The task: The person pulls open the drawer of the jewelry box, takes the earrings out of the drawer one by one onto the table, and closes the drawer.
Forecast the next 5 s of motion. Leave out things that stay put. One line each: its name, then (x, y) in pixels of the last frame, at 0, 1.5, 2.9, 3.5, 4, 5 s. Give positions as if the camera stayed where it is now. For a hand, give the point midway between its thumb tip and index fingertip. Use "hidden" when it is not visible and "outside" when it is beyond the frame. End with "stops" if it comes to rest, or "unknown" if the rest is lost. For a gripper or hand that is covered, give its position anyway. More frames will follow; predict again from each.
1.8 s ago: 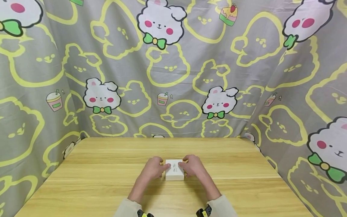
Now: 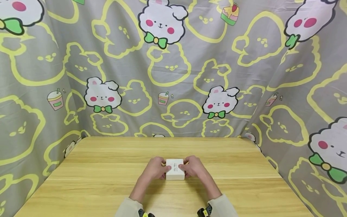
left hand: (169, 168) (177, 165) stops

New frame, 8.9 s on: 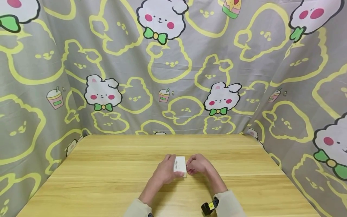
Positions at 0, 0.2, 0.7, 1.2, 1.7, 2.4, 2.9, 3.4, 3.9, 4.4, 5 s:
right hand: (187, 169) (188, 169) (188, 169) (189, 169) (189, 168) (190, 168) (191, 168) (192, 168) (193, 168) (195, 168) (197, 168)

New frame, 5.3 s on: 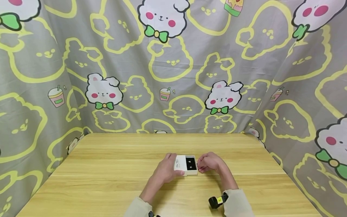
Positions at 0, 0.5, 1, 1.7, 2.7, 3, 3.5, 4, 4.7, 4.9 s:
right hand: (199, 167) (199, 167) (199, 167) (199, 168) (200, 159) (197, 159) (193, 160) (192, 162) stops

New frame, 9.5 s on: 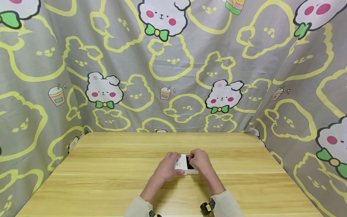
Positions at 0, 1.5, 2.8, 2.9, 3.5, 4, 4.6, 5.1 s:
small silver stud earring: hidden hidden hidden hidden (191, 161) (191, 160) (193, 157) (197, 155)
right hand: (191, 164) (192, 163) (191, 163) (191, 163) (191, 163) (192, 161) (195, 159) (199, 157)

